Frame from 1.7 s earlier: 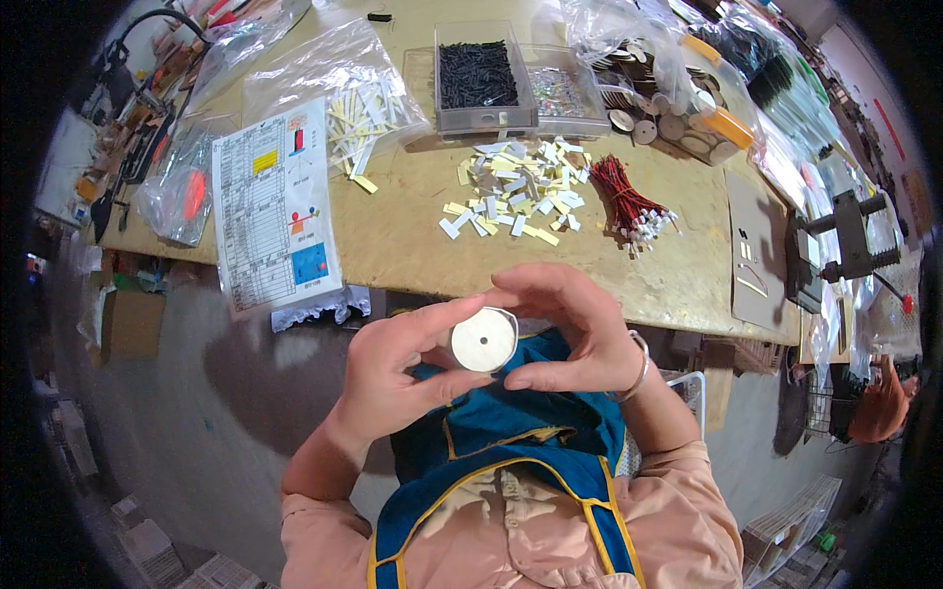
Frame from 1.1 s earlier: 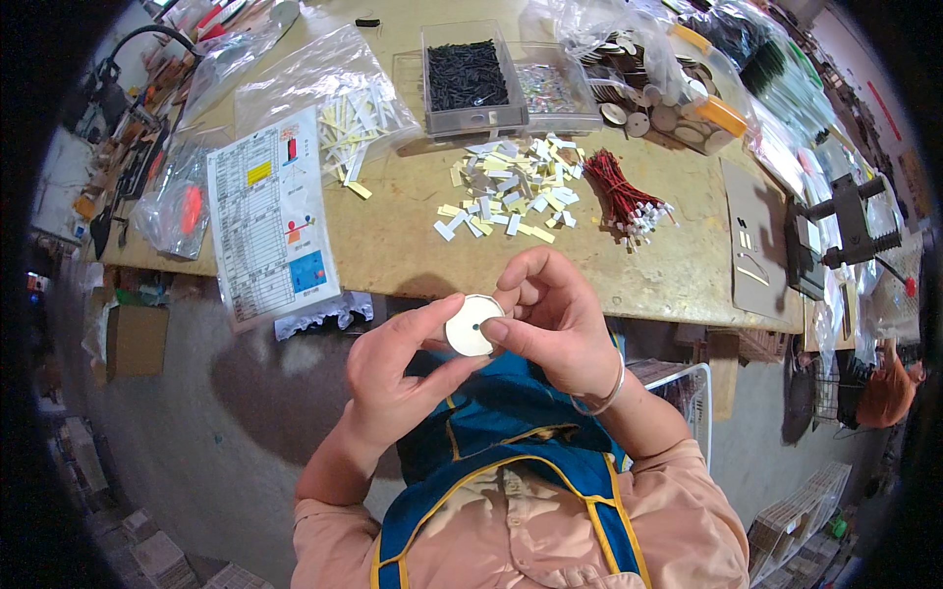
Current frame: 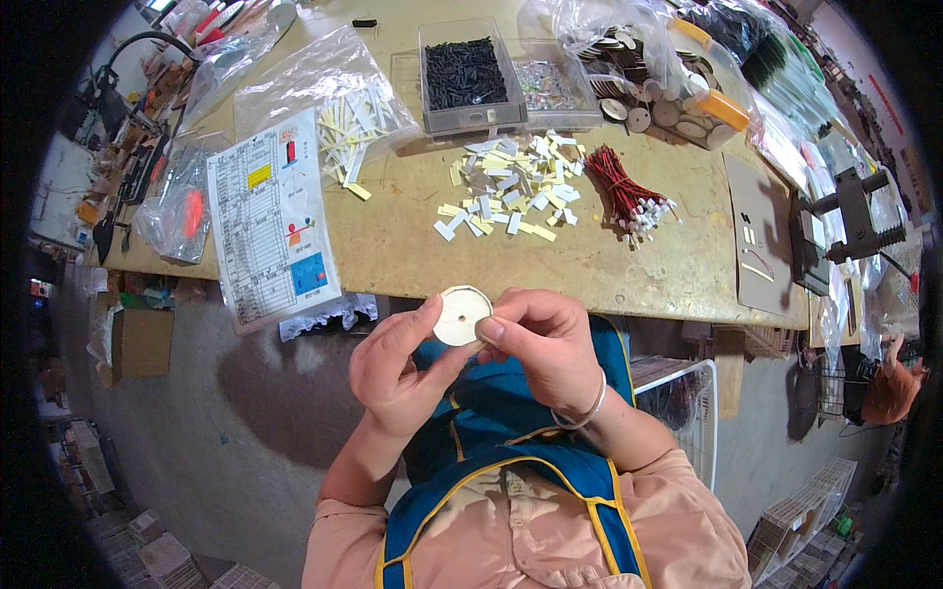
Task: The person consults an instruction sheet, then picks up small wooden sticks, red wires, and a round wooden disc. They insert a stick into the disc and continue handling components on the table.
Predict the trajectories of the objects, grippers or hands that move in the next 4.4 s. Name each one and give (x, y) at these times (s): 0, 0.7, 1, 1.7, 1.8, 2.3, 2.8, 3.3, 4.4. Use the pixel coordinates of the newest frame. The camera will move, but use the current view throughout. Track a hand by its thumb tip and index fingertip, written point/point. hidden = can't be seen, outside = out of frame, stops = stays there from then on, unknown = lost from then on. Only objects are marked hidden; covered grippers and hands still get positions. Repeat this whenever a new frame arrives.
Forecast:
round wooden disc: (461, 318) (452, 316) (466, 328) (484, 342) (480, 339) (472, 329) (489, 340) (502, 340) (504, 338)
thin white foam strip: (476, 290) (466, 288) (478, 300) (488, 313) (491, 310) (494, 307) (518, 334) (529, 331) (531, 330)
left hand: (468, 338)/(438, 296) (466, 342)/(427, 297) (476, 350)/(446, 309) (489, 367)/(469, 321) (487, 365)/(466, 319) (480, 363)/(450, 301) (489, 374)/(468, 309) (496, 382)/(476, 303) (497, 369)/(481, 308)
right hand: (489, 326)/(481, 326) (507, 313)/(491, 301) (507, 317)/(490, 313) (501, 318)/(490, 311) (501, 324)/(488, 307) (509, 350)/(489, 286) (511, 375)/(490, 307) (520, 372)/(513, 319) (522, 368)/(512, 318)

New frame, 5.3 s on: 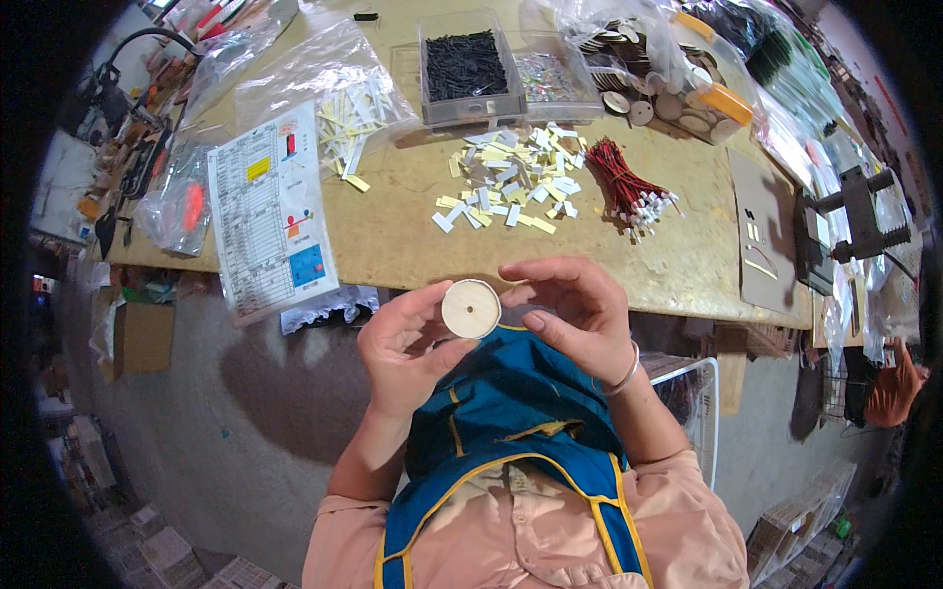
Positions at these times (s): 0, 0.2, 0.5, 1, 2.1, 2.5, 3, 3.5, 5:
round wooden disc: (470, 309) (431, 289) (443, 290) (436, 290) (445, 295) (444, 297) stops
thin white foam strip: (488, 284) (453, 272) (459, 268) (449, 267) (458, 272) (457, 275) stops
left hand: (470, 340)/(443, 282) (436, 323)/(414, 270) (448, 318)/(416, 272) (444, 316)/(411, 275) (453, 318)/(421, 279) (452, 320)/(422, 282) (454, 324)/(424, 285) (455, 323)/(428, 287) (453, 329)/(415, 284)
right hand: (529, 322)/(523, 266) (521, 318)/(514, 272) (488, 315)/(482, 277) (477, 318)/(471, 277) (477, 315)/(467, 282) (476, 314)/(464, 284) (478, 316)/(466, 288) (479, 315)/(468, 287) (471, 312)/(469, 293)

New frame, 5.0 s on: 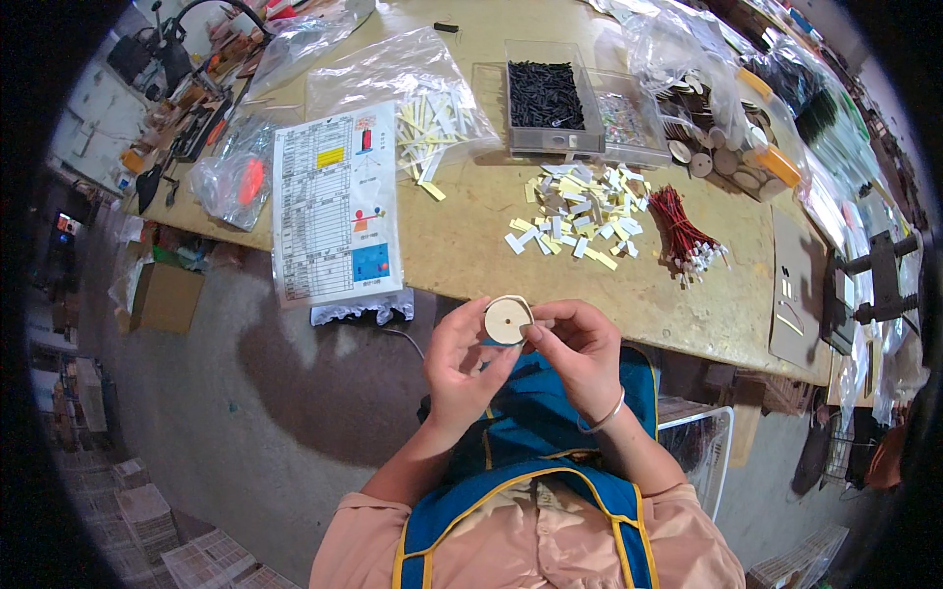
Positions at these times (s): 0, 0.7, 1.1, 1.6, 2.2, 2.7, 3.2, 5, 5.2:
round wooden disc: (507, 321) (472, 342) (454, 353) (435, 371) (438, 377) (355, 335) (321, 310) hidden hidden
thin white foam strip: (525, 302) (496, 323) (468, 283) (463, 164) (434, 164) hidden hidden hidden hidden
laminated instruction sheet: (336, 202) (336, 202) (336, 202) (336, 202) (336, 202) (328, 210) (331, 209) (446, 313) (472, 323)
left hand: (513, 346)/(482, 298) (492, 323)/(495, 321) (451, 312)/(458, 318) (434, 337)/(442, 340) (437, 342)/(445, 345) (341, 302)/(352, 317) (304, 277)/(322, 279) (376, 362)/(370, 306) (401, 371)/(390, 309)
right hand: (533, 333)/(533, 314) (520, 344)/(514, 331) (511, 314)/(500, 305) (479, 174)/(477, 170) (437, 159)/(441, 157) (429, 223)/(430, 210) (411, 247)/(417, 221) (837, 218)/(851, 200) (801, 153)/(815, 129)

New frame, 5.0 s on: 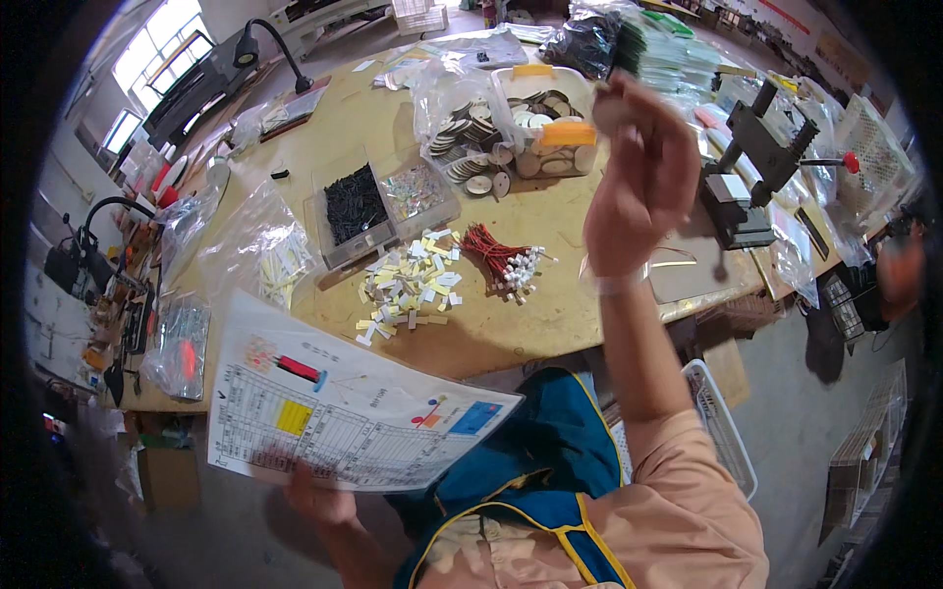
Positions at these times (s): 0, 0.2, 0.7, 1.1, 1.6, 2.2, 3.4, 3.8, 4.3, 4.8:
laminated instruction sheet: (336, 412) (354, 413) (389, 384) (418, 381) (405, 396) (371, 418) (375, 420) (391, 410) (397, 403) (402, 403)
left hand: (299, 463)/(289, 426) (318, 464)/(301, 424) (352, 434)/(335, 399) (389, 422)/(379, 395) (384, 438)/(365, 405) (345, 455)/(317, 424) (340, 451)/(317, 422) (356, 442)/(333, 407) (367, 440)/(340, 403) (373, 437)/(346, 406)
right hand: (587, 152)/(585, 123) (563, 113)/(558, 81) (547, 208)/(547, 180) (490, 360)/(498, 304) (492, 385)/(472, 360) (563, 198)/(557, 168) (556, 300)/(555, 285) (566, 288)/(570, 270) stops

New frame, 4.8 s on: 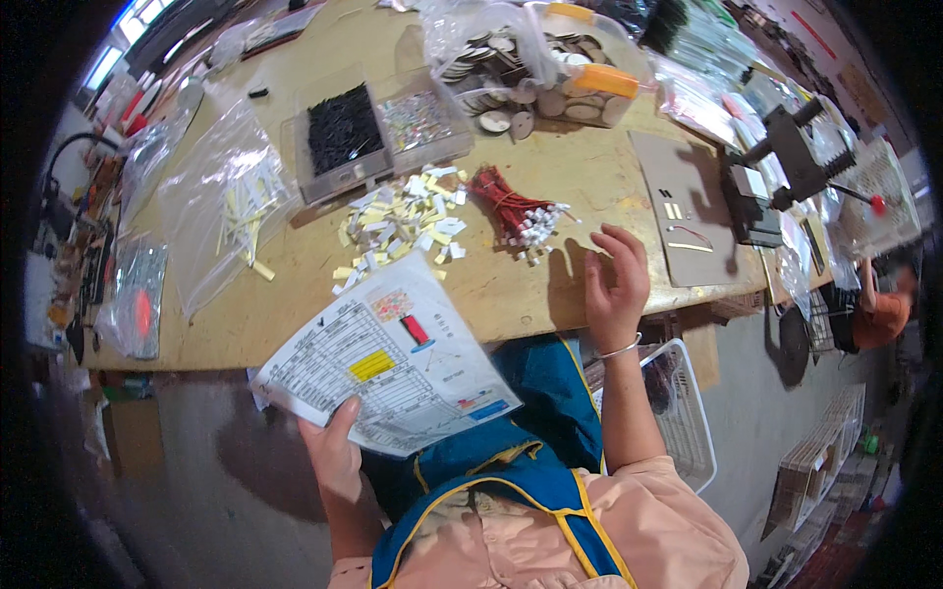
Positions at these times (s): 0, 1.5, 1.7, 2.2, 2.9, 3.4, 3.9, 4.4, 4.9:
laminated instruction sheet: (389, 365) (370, 364) (370, 358) (356, 357) (343, 352) (340, 348) (344, 344) (331, 364) (310, 361)
clear plastic bag of wooden discs: (488, 66) (486, 56) (487, 53) (485, 54) (463, 23) outside outside outside (580, 4)
left hand: (354, 403)/(323, 365) (343, 407)/(314, 372) (342, 402)/(312, 368) (328, 401)/(299, 369) (315, 397)/(287, 368) (308, 395)/(280, 368) (308, 390)/(283, 358) (283, 408)/(249, 387) (266, 407)/(237, 388)
right hand: (593, 256)/(599, 239) (519, 108)/(516, 109) (506, 100)/(506, 99) (540, 118)/(541, 120) outside outside unknown

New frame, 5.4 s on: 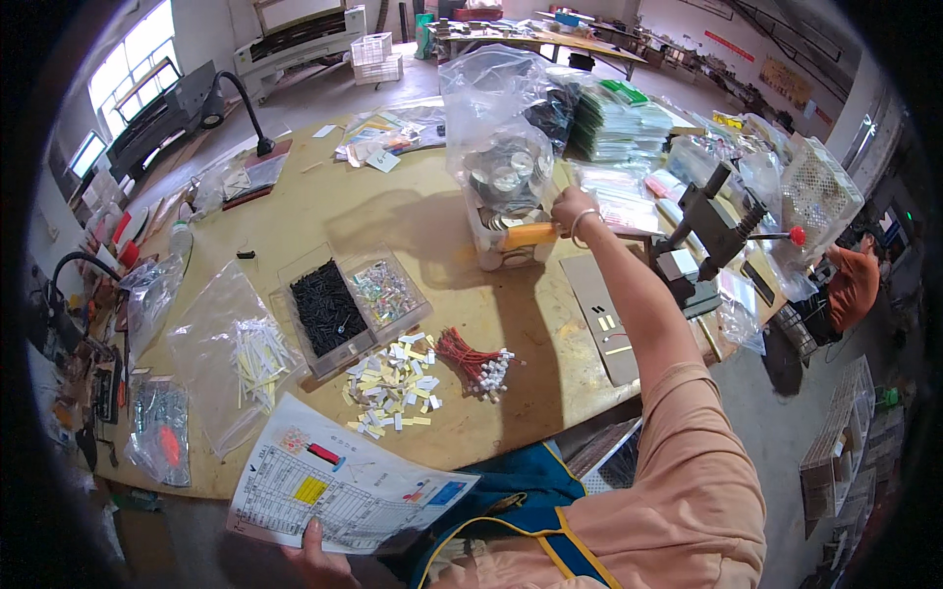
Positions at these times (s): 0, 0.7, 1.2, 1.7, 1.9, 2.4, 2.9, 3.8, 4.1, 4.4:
laminated instruction sheet: (339, 484) (339, 501) (369, 499) (304, 487) (328, 500) (293, 503) outside outside (338, 583) (336, 574)
clear plastic bag of wooden discs: (501, 147) (695, 254) (719, 495) (638, 471) (618, 463) (595, 462) (629, 468) stops
clear tub of discs with orange latches: (513, 222) (660, 334) (687, 532) (619, 502) (601, 494) (571, 486) (610, 484) hidden hidden hidden
small clear tray of LEDs: (385, 292) (385, 292) (385, 292) (385, 292) (385, 292) (385, 292) (385, 292) (380, 291) (396, 280) (427, 268)
left hand: (311, 528)/(281, 505) (312, 527)/(281, 483) (327, 511)/(328, 474) (259, 506)/(249, 470) (300, 547)/(267, 499) (258, 526)/(267, 519) (310, 582)/(288, 548) outside/(283, 584) (271, 586)/(281, 574) (281, 574)/(285, 567)
right hand: (550, 214)/(559, 218) (719, 307)/(717, 298) (705, 536)/(710, 538) (632, 516)/(637, 516) (620, 508)/(625, 506) (582, 512)/(585, 507) (672, 486)/(675, 483) (422, 313)/(422, 307) (441, 299)/(445, 294) (468, 289)/(470, 284)

